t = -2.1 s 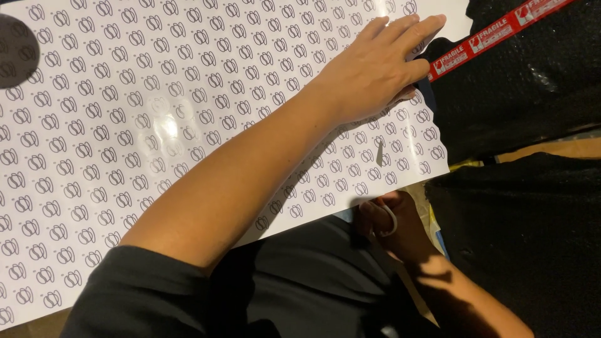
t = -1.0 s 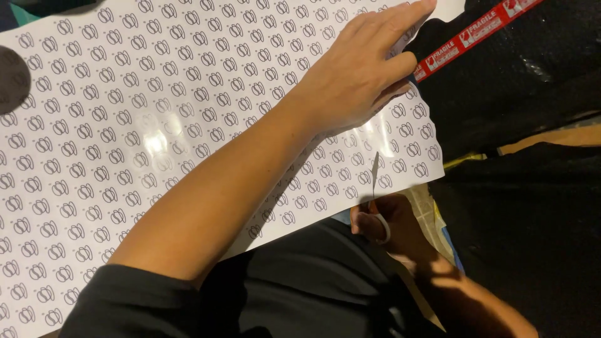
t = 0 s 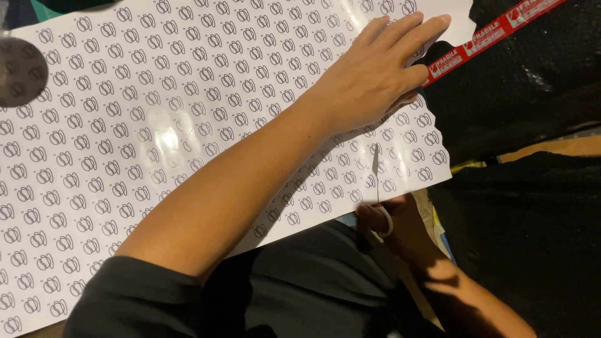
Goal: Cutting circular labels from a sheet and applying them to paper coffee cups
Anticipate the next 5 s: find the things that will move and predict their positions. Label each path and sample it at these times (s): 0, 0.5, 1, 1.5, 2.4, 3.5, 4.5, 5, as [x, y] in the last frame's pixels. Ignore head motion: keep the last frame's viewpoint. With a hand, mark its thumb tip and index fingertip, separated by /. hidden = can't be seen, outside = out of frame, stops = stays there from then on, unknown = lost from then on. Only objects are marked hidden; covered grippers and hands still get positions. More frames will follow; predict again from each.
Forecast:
left hand: [419, 81]/[412, 78] [417, 82]/[403, 84] [415, 81]/[400, 87] [413, 82]/[406, 84] [412, 77]/[402, 87] [415, 78]/[403, 85] [407, 74]/[415, 76] [405, 74]/[419, 73]
right hand: [354, 207]/[375, 229] [356, 204]/[361, 234] [357, 202]/[362, 235] [354, 205]/[359, 234] [347, 207]/[359, 232] [358, 206]/[395, 228] [368, 214]/[369, 209] [375, 210]/[376, 210]

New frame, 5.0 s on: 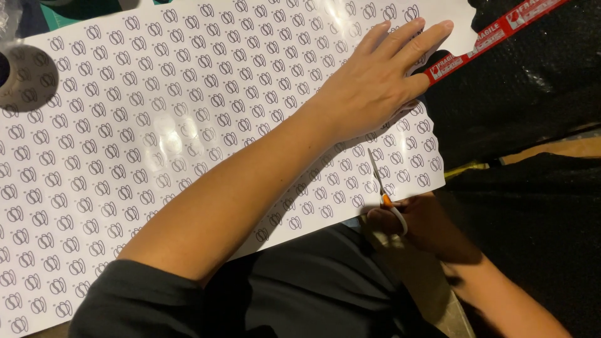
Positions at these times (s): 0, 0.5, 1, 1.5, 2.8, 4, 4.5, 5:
orange-and-white scissors: [385, 196] [386, 195] [388, 195] [386, 192] [385, 192] [473, 162] [430, 116] [428, 121]
printed white label sheet with rolled end: [188, 137] [187, 137] [187, 136] [188, 136] [189, 136] [167, 161] [173, 159] [177, 161]
left hand: [408, 81]/[421, 80] [410, 84]/[415, 85] [408, 83]/[405, 91] [406, 84]/[402, 94] [407, 92]/[412, 81] [284, 251]/[266, 177] [279, 250]/[253, 182] [279, 251]/[247, 181]
right hand: [377, 214]/[378, 214] [374, 216]/[385, 223] [380, 218]/[381, 205] [377, 214]/[373, 197] [378, 212]/[378, 209] [441, 203]/[426, 153] [397, 144]/[393, 115] [396, 147]/[398, 121]

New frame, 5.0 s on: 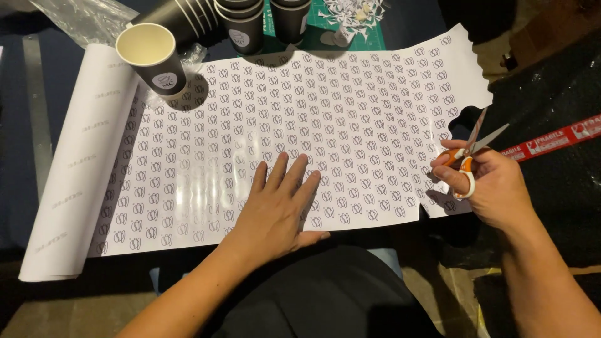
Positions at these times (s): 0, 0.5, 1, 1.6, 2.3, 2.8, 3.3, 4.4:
orange-and-white scissors: [468, 154] [429, 200] [386, 205] [472, 191] [467, 189] [537, 93] hidden hidden
printed white label sheet with rolled end: [270, 150] [273, 151] [270, 151] [267, 152] [266, 154] [275, 148] [275, 148] [286, 143]
left hand: [330, 235]/[317, 174] [373, 237]/[362, 183] [398, 213]/[401, 194] [378, 226]/[398, 201] [386, 223]/[399, 199] [372, 224]/[385, 200] [397, 230]/[377, 206] [453, 38]/[443, 29]
right hand: [438, 171]/[442, 153] [402, 220]/[414, 192] [387, 241]/[385, 207] [463, 210]/[460, 187] [461, 207]/[452, 192] [518, 113]/[525, 96] [455, 39]/[456, 52] [459, 25]/[459, 26]

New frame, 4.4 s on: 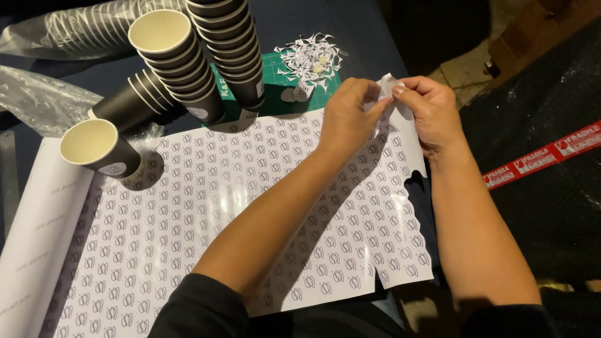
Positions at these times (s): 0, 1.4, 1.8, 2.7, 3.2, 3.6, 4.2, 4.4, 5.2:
printed white label sheet with rolled end: [225, 225] [215, 226] [216, 225] [217, 226] [216, 227] [214, 223] [211, 221] stops
left hand: [389, 99]/[378, 92] [384, 101]/[379, 92] [376, 94]/[377, 97] [375, 115]/[369, 126] [363, 122]/[362, 129] [352, 125]/[358, 128] [359, 124]/[358, 121] [356, 124]/[358, 123] [349, 121]/[356, 120]
right hand: [394, 86]/[395, 86] [390, 91]/[393, 81] [396, 86]/[399, 81] [377, 105]/[375, 106] [366, 115]/[366, 98] [363, 118]/[364, 104] [361, 117]/[363, 103] [358, 119]/[360, 102] [361, 109]/[366, 95]

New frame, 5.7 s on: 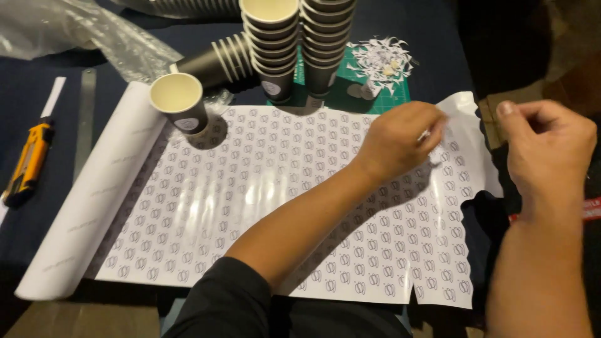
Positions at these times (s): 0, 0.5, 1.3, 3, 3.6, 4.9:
round white logo sticker: [437, 122] [435, 148] [480, 194] [449, 172] [455, 219] [366, 212]
stack of labelled black paper cups: [272, 45] [272, 45] [276, 47] [37, 81] stops
stack of plain black paper cups: [216, 62] [216, 62] [216, 62] [216, 62] [242, 52] [321, 157]
left hand: [439, 118]/[436, 125] [414, 155]/[405, 167] [289, 68]/[229, 18] [1, 65]/outside [235, 85]/[219, 40] [282, 158]/[345, 181]
right hand: [503, 104]/[502, 114] [446, 144]/[448, 153] [471, 227]/[485, 203] [427, 234]/[437, 205] [456, 250]/[462, 227] [356, 262]/[367, 225]

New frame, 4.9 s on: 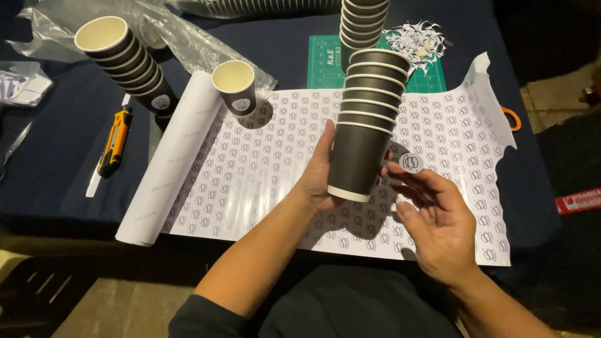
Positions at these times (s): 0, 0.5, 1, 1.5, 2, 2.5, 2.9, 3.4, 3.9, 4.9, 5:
round white logo sticker: [410, 162] [449, 142] [454, 132] [456, 138] [453, 142] [387, 172] [383, 178] [384, 178] [383, 179] stops
stack of plain black paper cups: [366, 122] [382, 123] [402, 129] [374, 126] [377, 125] [372, 132] [374, 137] [378, 140] stops
left hand: [332, 121]/[388, 142] [361, 146]/[351, 112] [371, 160]/[363, 125] [379, 160]/[375, 135] [369, 152]/[372, 128] [361, 139]/[372, 150] [364, 144]/[372, 157] [370, 149]/[372, 160] [368, 150]/[372, 161] [361, 153]/[378, 159] [360, 150]/[376, 161]
right hand: [402, 207]/[412, 173] [393, 197]/[440, 158] [407, 181]/[448, 139] [386, 199]/[447, 151] [399, 189]/[443, 154] [394, 175]/[391, 180] [391, 175]/[391, 179] [394, 173]/[395, 179] [388, 177]/[394, 181] [373, 184]/[384, 158] [369, 191]/[379, 161]

